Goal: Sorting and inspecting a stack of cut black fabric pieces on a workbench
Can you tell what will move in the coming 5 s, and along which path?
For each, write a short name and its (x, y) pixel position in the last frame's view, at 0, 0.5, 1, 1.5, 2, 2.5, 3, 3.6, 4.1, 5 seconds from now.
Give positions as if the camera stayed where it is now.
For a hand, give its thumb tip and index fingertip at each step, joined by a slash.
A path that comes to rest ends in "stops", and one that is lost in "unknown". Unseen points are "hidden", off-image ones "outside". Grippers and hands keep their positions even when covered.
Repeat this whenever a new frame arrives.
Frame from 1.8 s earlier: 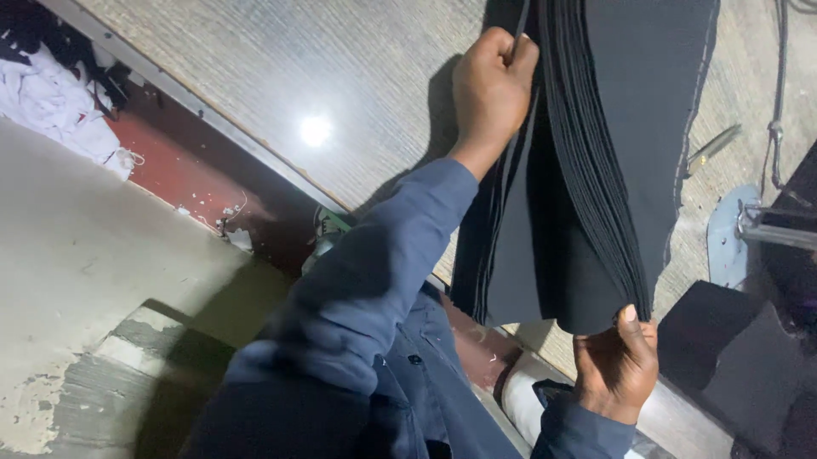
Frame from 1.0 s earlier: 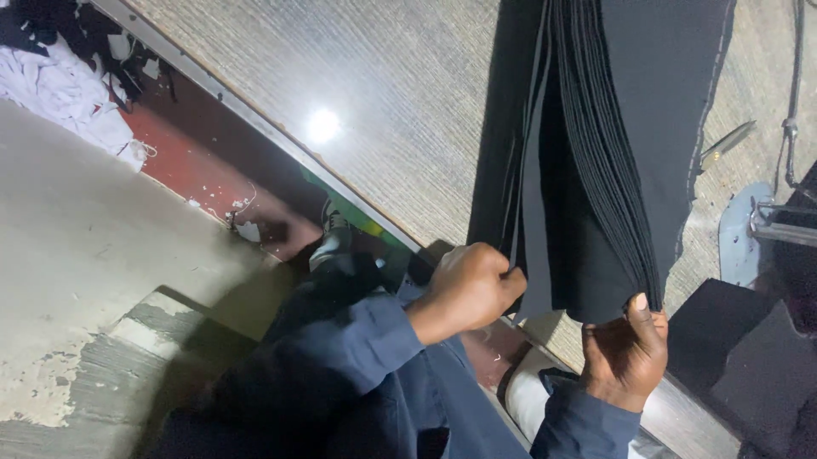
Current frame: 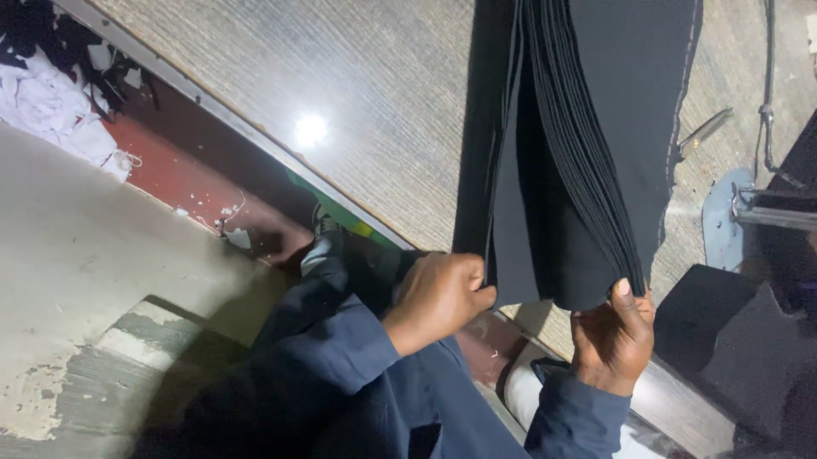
stack of cut black fabric pieces: (581, 147) (583, 143) (589, 144) (621, 154) (644, 149) (610, 116) (601, 126) (602, 133) (605, 135) (593, 145)
left hand: (493, 290)/(465, 293) (498, 269)/(458, 287) (504, 268)/(484, 282) (569, 165)/(552, 103) (544, 44)/outside (581, 183)/(582, 204) (609, 264)/(565, 241) (655, 276)/(631, 270) (612, 279)/(595, 271) (548, 278)/(535, 280)
right hand: (619, 284)/(621, 255) (621, 283)/(626, 248) (669, 292)/(666, 284) (765, 292)/(771, 301) (729, 319)/(782, 303) (652, 308)/(688, 304) (579, 318)/(597, 302) (621, 321)/(660, 281) (680, 297)/(685, 275) (667, 285)/(661, 265)

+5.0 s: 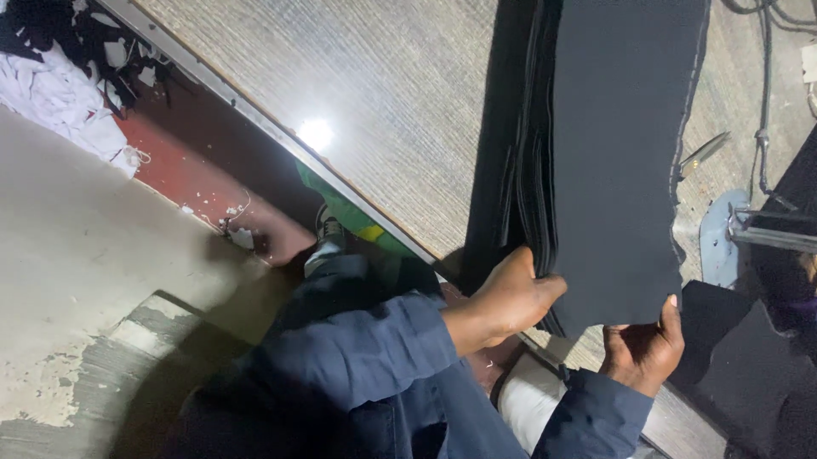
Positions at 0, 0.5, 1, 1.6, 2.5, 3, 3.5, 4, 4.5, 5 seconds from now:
stack of cut black fabric pieces: (603, 159) (596, 182) (597, 191) (592, 195) (600, 153) (602, 103) (611, 86) (616, 92) (614, 91) (608, 94)
left hand: (559, 283)/(545, 286) (540, 301)/(511, 319) (535, 305)/(504, 336) (521, 296)/(485, 330) (525, 148)/(502, 144) (553, 89)/(524, 54) (554, 86)/(538, 56) (559, 72)/(536, 36) (566, 71)/(543, 47) (578, 159)/(558, 161)
right hand: (669, 296)/(664, 276) (657, 294)/(652, 276) (642, 291)/(637, 285) (644, 285)/(635, 270) (647, 223)/(642, 255) (646, 226)/(644, 256) (649, 227)/(633, 255) (650, 227)/(634, 257) (650, 224)/(640, 255) (650, 227)/(633, 257)

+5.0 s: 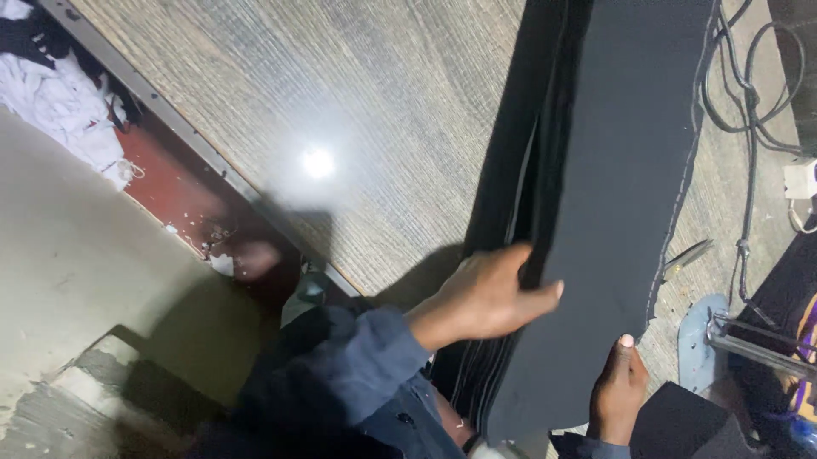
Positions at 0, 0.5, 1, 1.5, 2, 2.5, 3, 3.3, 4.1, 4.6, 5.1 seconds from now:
stack of cut black fabric pieces: (597, 214) (604, 223) (643, 264) (676, 321) (622, 276) (604, 260) (611, 258) (600, 244) (590, 253) (585, 262) (584, 269)
left hand: (560, 293)/(542, 283) (610, 425)/(539, 420) outside outside (638, 446)/(556, 449) (594, 430)/(533, 431) (605, 439)/(536, 446) (560, 412)/(497, 421) (521, 393)/(478, 407) (498, 399)/(444, 410) (493, 413)/(435, 408)
right hand: (629, 342)/(611, 369) (681, 441)/(664, 420) unknown

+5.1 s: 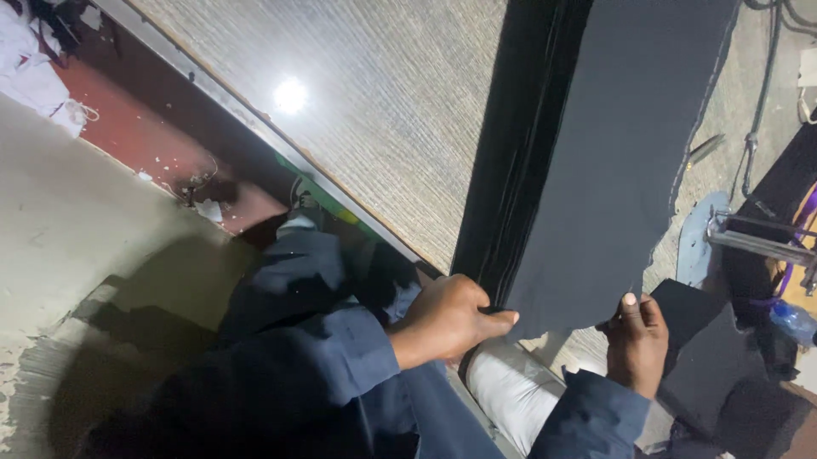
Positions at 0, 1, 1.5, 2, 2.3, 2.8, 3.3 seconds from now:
stack of cut black fabric pieces: (606, 166) (600, 188) (596, 192) (600, 189) (600, 180) (616, 200) (616, 201)
left hand: (518, 317)/(459, 318) (502, 315)/(476, 337) (490, 306)/(453, 322) (530, 325)/(480, 347) (528, 323)/(484, 349) (529, 325)/(481, 342) (548, 336)/(500, 360)
right hand: (630, 298)/(623, 299) (628, 296)/(619, 289) (627, 296)/(619, 292) (628, 297)/(620, 289) (635, 312)/(609, 334) (574, 330)/(560, 384) (588, 338)/(567, 384)

